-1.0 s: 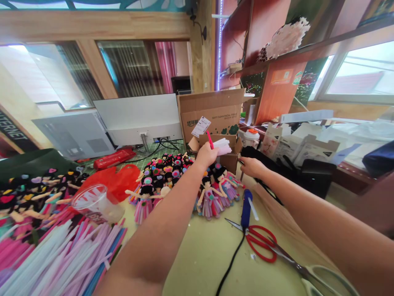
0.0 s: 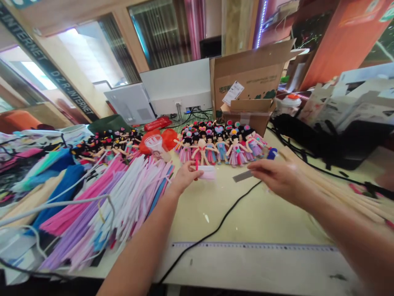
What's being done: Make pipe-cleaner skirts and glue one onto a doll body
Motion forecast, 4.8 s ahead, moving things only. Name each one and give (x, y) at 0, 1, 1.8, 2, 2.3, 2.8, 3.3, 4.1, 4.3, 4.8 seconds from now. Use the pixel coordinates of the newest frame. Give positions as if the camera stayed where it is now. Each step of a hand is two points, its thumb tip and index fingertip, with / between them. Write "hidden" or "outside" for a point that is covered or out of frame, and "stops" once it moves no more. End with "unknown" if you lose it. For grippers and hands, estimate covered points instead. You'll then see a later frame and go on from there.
pale pink pipe-cleaner skirt with hot-pink band: (206, 172) (186, 176) stops
flat silver foil packet: (243, 176) (212, 170) (217, 178) (216, 179) (216, 180) (218, 175) (221, 177) (217, 173) (218, 173) (213, 169)
left hand: (205, 171)/(200, 165) (209, 177)/(208, 181) (210, 182)/(210, 182) (206, 183)/(209, 182) (203, 183)/(210, 181) (210, 179)/(210, 182) (212, 181)/(213, 186) (209, 178)/(207, 183) (208, 177)/(207, 182) (205, 175)/(204, 179)
right hand: (255, 171)/(249, 170) (226, 175)/(226, 176) (224, 177)/(225, 180) (223, 178)/(224, 182) (224, 178)/(224, 182) (227, 174)/(224, 175) (232, 176)/(230, 179) (234, 177)/(231, 178) (233, 185)/(233, 185) (233, 188)/(227, 188)

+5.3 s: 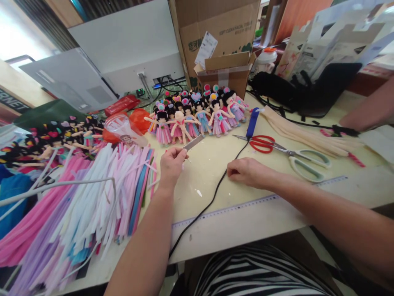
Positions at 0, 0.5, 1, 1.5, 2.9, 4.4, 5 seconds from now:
flat silver foil packet: (193, 143) (187, 141) (187, 144) (190, 143) (208, 155) (206, 155) (206, 152)
left hand: (186, 151)/(186, 155) (181, 149)/(182, 155) (182, 148)/(182, 159) (184, 148)/(183, 158) (202, 159)/(201, 160) (204, 159)/(201, 152) (196, 152)/(199, 152)
right hand: (234, 176)/(231, 180) (234, 179)/(238, 185) (246, 6)/(244, 8) (226, 26)/(226, 25) (211, 150)/(213, 153) (212, 148)/(214, 153) (213, 147)/(214, 152)

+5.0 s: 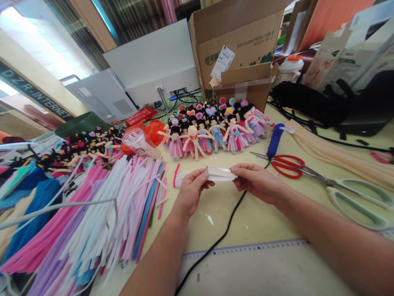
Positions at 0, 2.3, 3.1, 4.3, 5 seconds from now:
pale pink pipe-cleaner skirt with hot-pink band: (181, 178) (181, 178) (181, 179) (221, 180) (225, 179)
flat silver foil packet: (220, 174) (252, 213) hidden hidden hidden
left hand: (210, 174)/(212, 173) (192, 184)/(199, 185) (171, 167)/(175, 176) (203, 176)/(205, 174) (186, 173)/(188, 175)
right hand: (230, 170)/(230, 174) (277, 184)/(277, 198) unknown

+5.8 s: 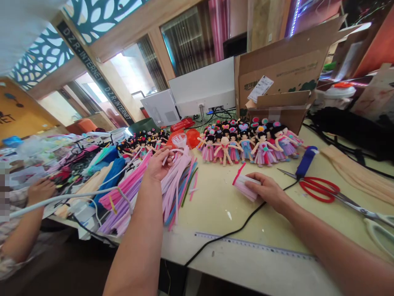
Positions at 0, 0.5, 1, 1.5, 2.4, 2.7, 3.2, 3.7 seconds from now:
pale pink pipe-cleaner skirt with hot-pink band: (246, 185) (245, 186) (246, 185) (248, 184) (246, 181) (246, 178) (239, 169) (235, 168)
bunch of white and pink pipe cleaners: (169, 174) (166, 181) (163, 179) (167, 186) stops
left hand: (173, 151)/(172, 149) (169, 191)/(171, 190) (187, 185)/(193, 182) (241, 177)/(241, 178) (238, 178)/(233, 176) (239, 178)/(238, 177) (240, 172)/(237, 180) (242, 174)/(241, 180)
right hand: (244, 184)/(243, 181) (243, 184)/(243, 181) (244, 183)/(244, 181) (246, 184)/(243, 178) (247, 178)/(248, 173) (249, 173)/(250, 174) (249, 175)/(254, 173) (246, 180)/(248, 179)

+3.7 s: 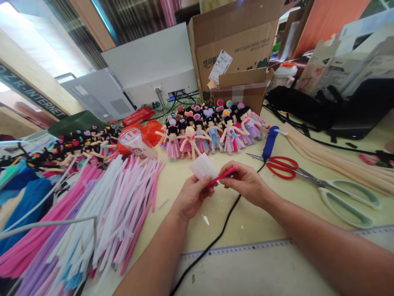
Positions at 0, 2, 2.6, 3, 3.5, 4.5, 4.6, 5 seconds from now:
pale pink pipe-cleaner skirt with hot-pink band: (204, 169) (187, 160) (182, 160) (188, 162) (189, 164) (194, 170) (195, 170) (186, 164)
large white-handled scissors: (321, 183) (317, 184) (222, 181) (219, 183) (219, 184) (220, 186) (220, 186) (226, 180)
left hand: (214, 176)/(213, 180) (197, 169)/(196, 168) (190, 165)/(189, 168) (197, 168)/(194, 169) (199, 170)/(197, 170) (203, 176)/(200, 176) (202, 177)/(201, 176) (194, 170)/(194, 170)
right hand: (219, 181)/(221, 178) (311, 197)/(304, 179) (216, 195)/(213, 181) (212, 193)/(211, 185) (211, 192)/(210, 185) (213, 190)/(219, 196) (213, 188)/(219, 196) (222, 185)/(221, 189)

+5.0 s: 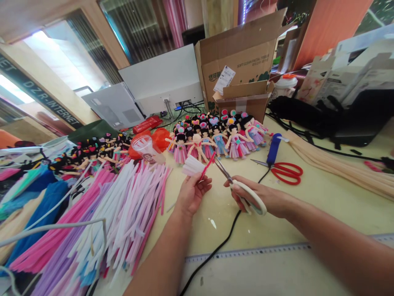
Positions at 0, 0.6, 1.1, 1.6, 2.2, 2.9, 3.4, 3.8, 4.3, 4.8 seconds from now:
pale pink pipe-cleaner skirt with hot-pink band: (195, 168) (201, 168) (201, 169) (201, 168) (203, 171) (200, 171) (200, 169) (208, 174) (217, 187) (222, 185)
large white-handled scissors: (233, 182) (230, 186) (230, 188) (229, 188) (230, 188) (237, 185) (322, 193) (326, 192) stops
left hand: (202, 174)/(202, 174) (206, 173)/(209, 171) (206, 174)/(208, 171) (206, 174)/(209, 171) (208, 176)/(211, 173) (207, 175)/(206, 173) (212, 176)/(206, 174) (221, 182)/(218, 175) (222, 184)/(217, 174) (220, 181)/(210, 184)
right hand: (230, 186)/(228, 191) (223, 195)/(225, 193) (223, 197)/(226, 195) (222, 197)/(225, 195) (221, 193)/(230, 199) (232, 192)/(234, 187) (335, 203)/(327, 196) (228, 187)/(222, 174) (224, 185)/(226, 185) (224, 187)/(228, 178)

